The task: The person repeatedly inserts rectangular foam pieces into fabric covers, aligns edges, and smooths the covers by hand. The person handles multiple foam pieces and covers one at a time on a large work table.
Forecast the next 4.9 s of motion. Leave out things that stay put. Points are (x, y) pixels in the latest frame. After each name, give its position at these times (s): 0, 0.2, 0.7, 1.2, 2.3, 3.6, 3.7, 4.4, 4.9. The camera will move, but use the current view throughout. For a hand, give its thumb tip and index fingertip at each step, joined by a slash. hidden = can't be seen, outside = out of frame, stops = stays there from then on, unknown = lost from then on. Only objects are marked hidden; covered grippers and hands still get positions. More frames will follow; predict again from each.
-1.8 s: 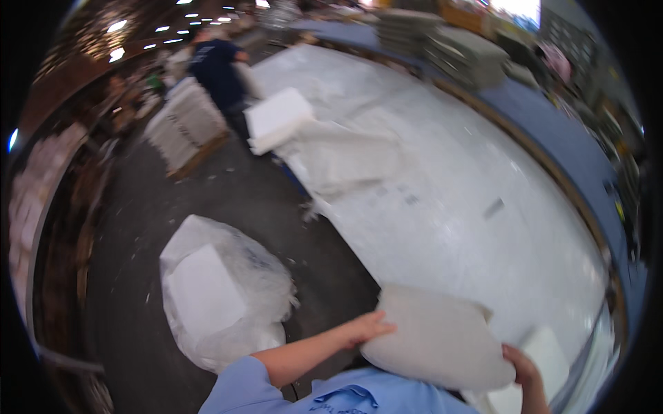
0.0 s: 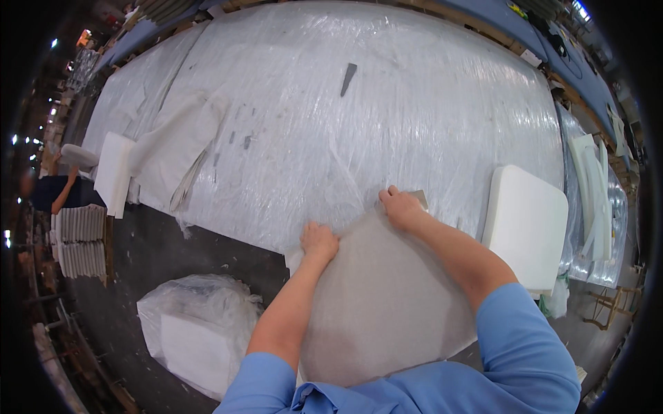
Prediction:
grey fabric-covered foam cushion: (381, 300) (378, 298) (375, 294) (374, 289) (373, 291) (376, 294) (375, 294) (366, 266) (365, 243)
left hand: (337, 236)/(327, 232) (333, 228)/(324, 224) (337, 217)/(332, 223) (338, 211)/(333, 220) (309, 222)/(305, 232) (302, 249)/(295, 268) (299, 247)/(296, 266) (230, 284)/(258, 269) (243, 270)/(246, 253)
right hand: (392, 210)/(386, 203) (389, 208)/(385, 202) (380, 198)/(385, 200) (376, 187)/(382, 194) (396, 189)/(400, 193) (408, 218)/(427, 233) (407, 213)/(425, 228) (493, 208)/(462, 207) (477, 174)/(446, 184)

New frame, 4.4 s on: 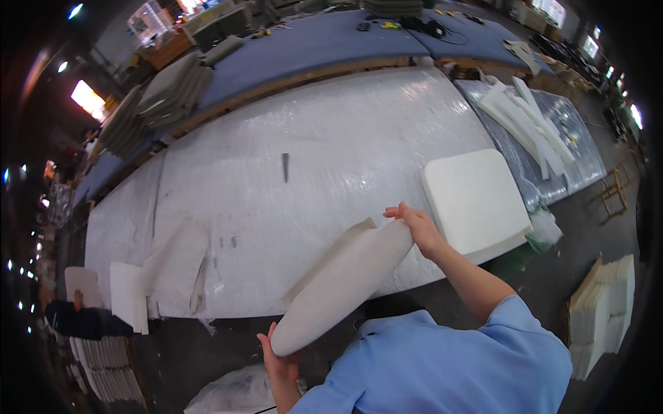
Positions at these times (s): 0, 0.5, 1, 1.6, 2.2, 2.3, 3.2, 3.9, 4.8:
grey fabric-covered foam cushion: (340, 285) (327, 268) (313, 271) (339, 248) (335, 255) (327, 264) (338, 288) (350, 252) (347, 267)
left hand: (256, 337)/(274, 325) (259, 315)/(258, 306) (377, 232)/(363, 207) (379, 236)/(370, 212) (306, 302)/(291, 283) (253, 336)/(241, 322) outside outside/(361, 410) (412, 405)/(415, 392)
right hand: (400, 204)/(385, 216) (377, 190)/(365, 208) (377, 198)/(358, 212) (374, 213)/(360, 228) (379, 241)/(361, 220) (382, 236)/(364, 218) (411, 214)/(394, 218) (411, 168)/(396, 176) (406, 184)/(391, 196)

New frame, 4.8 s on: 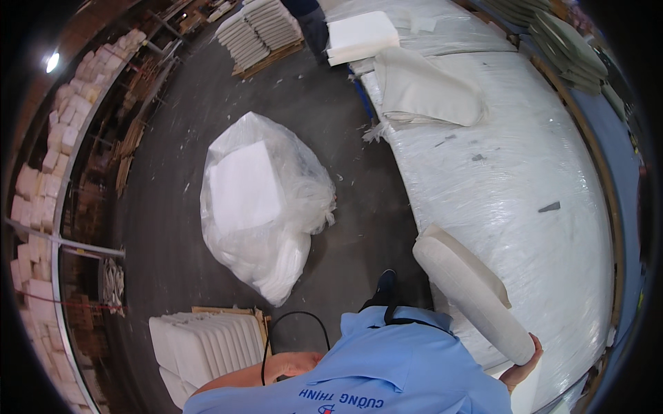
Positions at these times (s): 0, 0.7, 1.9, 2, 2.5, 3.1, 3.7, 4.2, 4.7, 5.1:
grey fabric-covered foam cushion: (474, 293) (457, 301) (473, 310) (474, 310) (475, 310) (471, 309) (467, 309) (446, 318) (428, 326) (477, 312)
left hand: (330, 373)/(339, 369) (322, 334)/(323, 329) (397, 292)/(438, 263) (400, 290)/(440, 262) (405, 295)/(443, 264) (398, 304)/(434, 277) (415, 274)/(403, 255) (420, 265)/(392, 261) (424, 246)/(402, 246) (417, 235)/(417, 245)
right hand: (542, 352)/(533, 335) (521, 367)/(516, 349) outside/(369, 412) outside/(362, 412) (360, 411)/(361, 412) (390, 407)/(387, 405) (504, 353)/(497, 356) (495, 317)/(486, 339) (495, 296)/(488, 306) (531, 352)/(519, 334)

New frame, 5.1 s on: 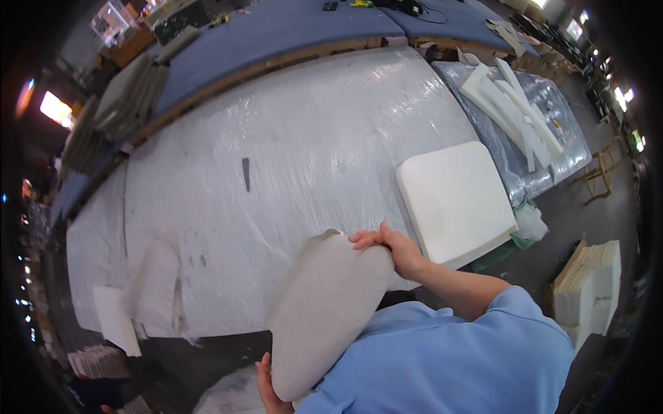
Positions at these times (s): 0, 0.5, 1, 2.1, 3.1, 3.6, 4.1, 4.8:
grey fabric-covered foam cushion: (326, 305) (296, 301) (317, 276) (325, 272) (330, 238) (328, 246) (329, 276) (319, 269)
left hand: (257, 362)/(270, 352) (302, 330)/(270, 305) (350, 270)/(328, 239) (341, 290)/(301, 257) (349, 272)/(342, 239) (357, 276)/(352, 240) (336, 204)/(331, 197) (327, 187)/(332, 187)
right hand: (378, 221)/(354, 246) (304, 254)/(302, 247) (340, 223)/(326, 230) (333, 238)/(322, 248) (360, 233)/(331, 245) (351, 230)/(332, 241) (365, 218)/(346, 206) (354, 216)/(347, 202)

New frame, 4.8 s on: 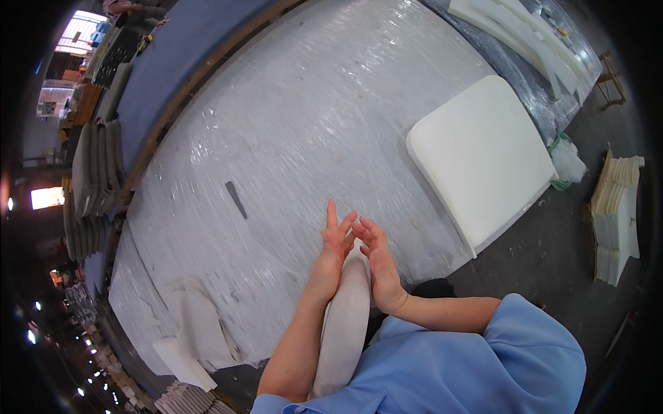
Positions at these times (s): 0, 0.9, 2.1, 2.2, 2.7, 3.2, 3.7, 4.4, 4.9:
grey fabric-covered foam cushion: (344, 326) (361, 311) (374, 328) (374, 329) (396, 340) (339, 399) (337, 369) (356, 314) (360, 297)
left hand: (323, 227)/(333, 203) (340, 234)/(324, 220) (344, 362)/(340, 349) (348, 362)/(342, 349) (395, 386)/(388, 367) (376, 405)/(334, 410) (366, 404)/(327, 405) (366, 329)/(363, 320) (365, 315)/(361, 309)
right hand: (368, 256)/(356, 223) (365, 233)/(357, 230) (421, 269)/(404, 258) (423, 278)/(407, 264) (431, 302)/(414, 268) (356, 386)/(325, 392) (320, 340)/(319, 342) (341, 336)/(342, 329) (356, 328)/(350, 317)

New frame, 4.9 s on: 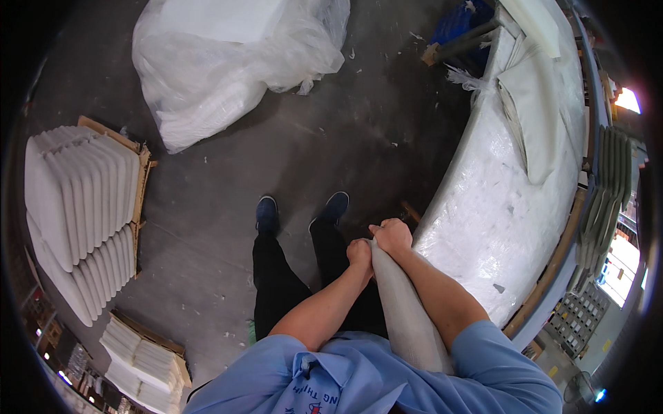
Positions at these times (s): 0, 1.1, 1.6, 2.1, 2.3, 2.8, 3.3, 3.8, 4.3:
grey fabric-covered foam cushion: (408, 310) (377, 331) (382, 326) (403, 320) (387, 316) (419, 332) (447, 355) (445, 358) (454, 343)
left hand: (363, 236)/(369, 236) (360, 228)/(356, 240) (356, 215)/(354, 226) (411, 289)/(422, 304) (390, 261)/(406, 280) (403, 364)/(418, 333) (456, 319)/(464, 300) (438, 347)/(467, 321) (466, 310)/(465, 288)
right hand: (370, 225)/(381, 230) (368, 223)/(371, 225) (379, 215)/(381, 219) (377, 211)/(377, 215) (372, 212)/(372, 214) (426, 262)/(428, 258) (476, 382)/(471, 372) (478, 376)/(468, 367) (476, 363)/(468, 347)

